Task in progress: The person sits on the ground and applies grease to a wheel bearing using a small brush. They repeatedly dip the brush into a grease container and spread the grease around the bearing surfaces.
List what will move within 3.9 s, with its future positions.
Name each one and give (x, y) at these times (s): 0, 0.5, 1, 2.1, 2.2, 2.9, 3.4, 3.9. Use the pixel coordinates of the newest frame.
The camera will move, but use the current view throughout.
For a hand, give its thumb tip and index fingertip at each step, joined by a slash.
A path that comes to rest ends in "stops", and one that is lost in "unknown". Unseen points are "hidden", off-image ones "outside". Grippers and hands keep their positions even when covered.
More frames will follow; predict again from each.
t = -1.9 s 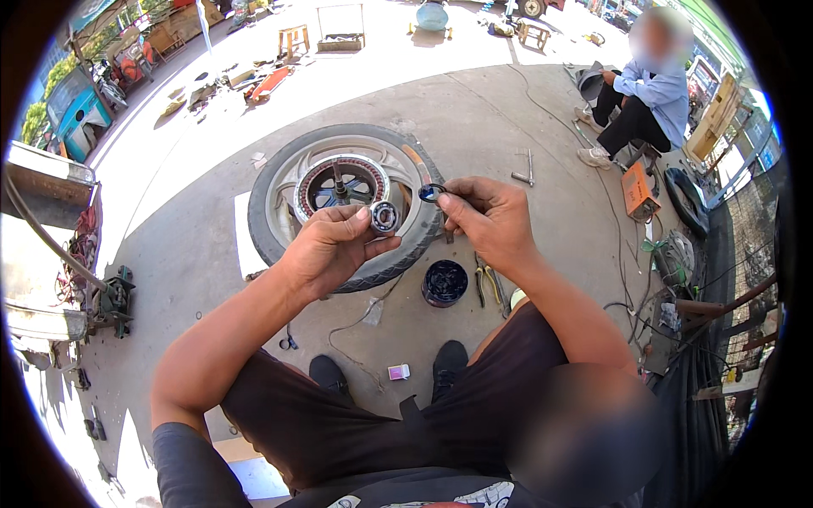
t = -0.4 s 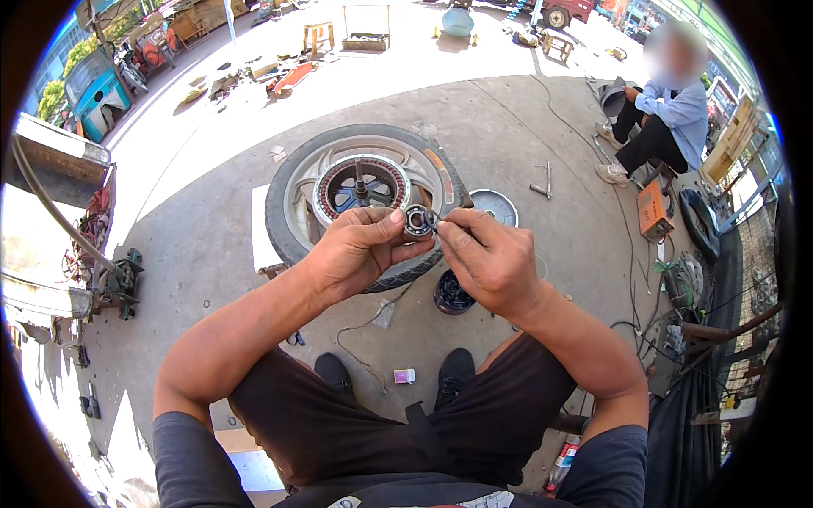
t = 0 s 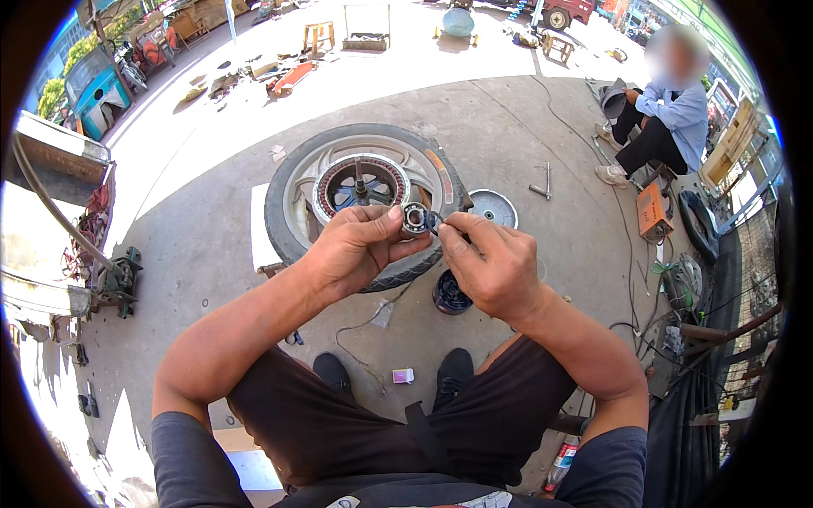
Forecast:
right hand: (456, 249)/(452, 225) (454, 253)/(450, 233) (451, 259)/(448, 241) (455, 247)/(455, 236) (454, 249)/(454, 238) (460, 231)/(464, 221) (448, 240)/(451, 227) (454, 242)/(453, 225)

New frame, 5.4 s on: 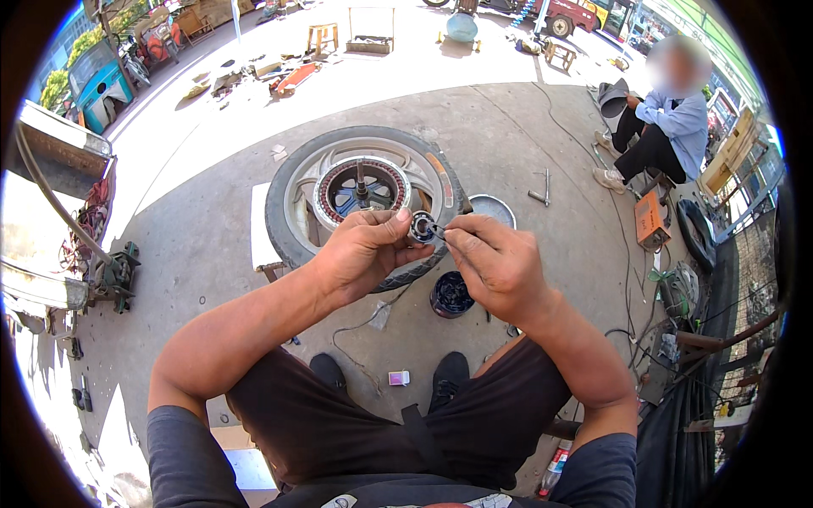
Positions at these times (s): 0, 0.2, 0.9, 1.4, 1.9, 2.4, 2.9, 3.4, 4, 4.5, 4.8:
black bearing seal ring: (440, 232) (435, 235) (433, 246) (457, 215) (455, 218) (450, 218) (445, 230) (450, 238) (450, 227) (444, 240) (446, 237)
right hand: (458, 248)/(453, 234) (457, 252)/(452, 238) (450, 254)/(450, 242) (468, 225)/(464, 223) (464, 230)/(464, 225) (463, 232)/(465, 221) (460, 250)/(460, 234) (473, 249)/(472, 233) (465, 235)/(466, 224) (458, 252)/(459, 240) (459, 248)/(460, 237)

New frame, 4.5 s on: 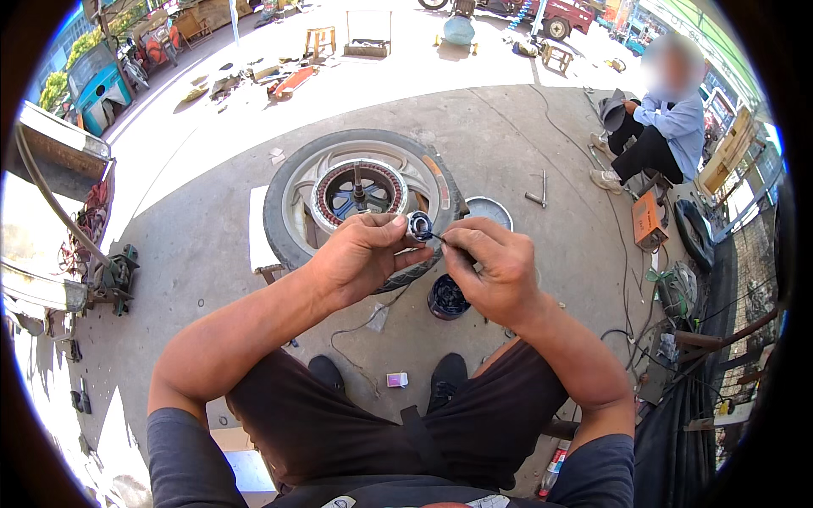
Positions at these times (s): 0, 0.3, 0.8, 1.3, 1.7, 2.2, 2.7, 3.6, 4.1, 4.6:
black bearing seal ring: (437, 237) (439, 234) (452, 220) (449, 222) (447, 227) (440, 234) (441, 231) (449, 223) (449, 237) (449, 239)
right hand: (452, 250)/(452, 238) (452, 245)/(453, 234) (460, 235)/(460, 227) (458, 236)/(460, 228) (460, 238)/(461, 227) (458, 252)/(458, 234) (459, 249)/(457, 235) (462, 232)/(465, 223) (465, 245)/(464, 235) (459, 253)/(461, 242)

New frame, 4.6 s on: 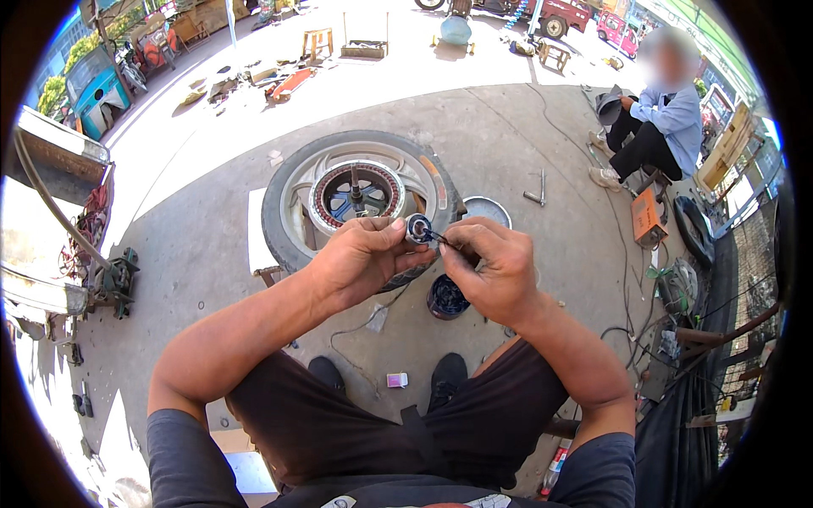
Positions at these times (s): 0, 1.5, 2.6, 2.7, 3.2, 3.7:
metal ball bearing: (418, 229) (407, 226) (413, 225) (414, 226) (406, 224) (384, 225)
black bearing seal ring: (440, 237) (432, 227) (439, 226) (436, 228) (419, 243) (479, 187)
left hand: (401, 218)/(420, 224) (390, 217)/(411, 222) (395, 217)/(416, 220) (395, 218)/(416, 221) (390, 214)/(411, 223) (368, 221)/(383, 217)
right hand: (450, 251)/(451, 241) (449, 238)/(450, 228) (448, 242)/(452, 231) (448, 241)/(452, 232) (439, 257)/(438, 246) (486, 201)/(487, 197)

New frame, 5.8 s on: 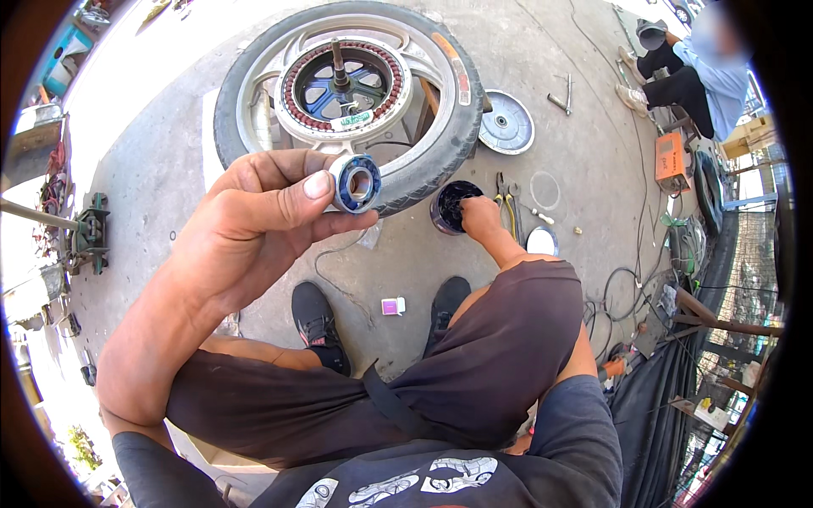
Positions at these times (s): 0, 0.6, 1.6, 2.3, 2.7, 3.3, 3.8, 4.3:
metal ball bearing: (357, 183) (286, 297) outside hidden outside outside outside outside
black bearing seal ring: (462, 203) (539, 189) (727, 391) hidden hidden outside outside hidden
left hand: (319, 169)/(358, 161) (168, 195)/(287, 229) outside/(445, 503) unknown
right hand: (465, 210)/(464, 208) (547, 198)/(546, 193) (712, 429)/(710, 368) unknown

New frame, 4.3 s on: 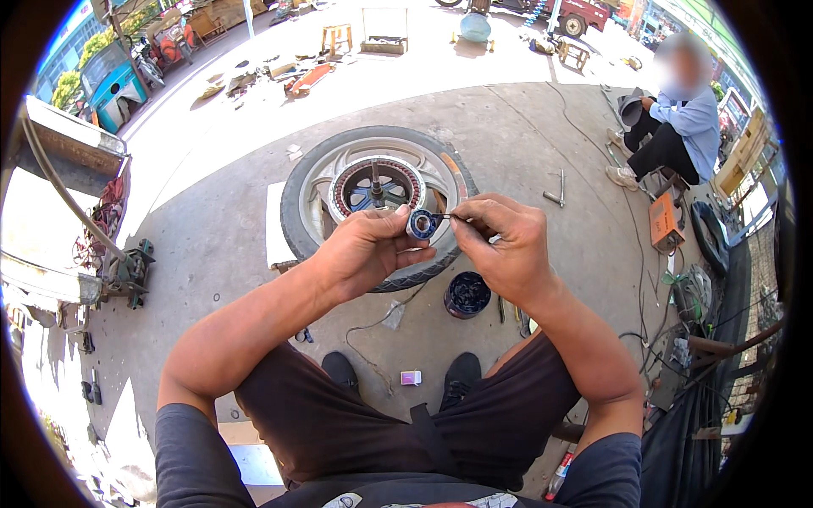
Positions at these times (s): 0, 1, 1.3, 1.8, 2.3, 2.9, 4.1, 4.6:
black bearing seal ring: (443, 216) (436, 232) (444, 223) (443, 224) (427, 225) (441, 218) hidden hidden
right hand: (463, 224)/(460, 216) (454, 240)/(452, 230) (454, 239)/(455, 228) (457, 235)/(457, 225) (441, 243)/(442, 232) (451, 232)/(453, 223) (455, 249)/(451, 240) (458, 226)/(454, 217)

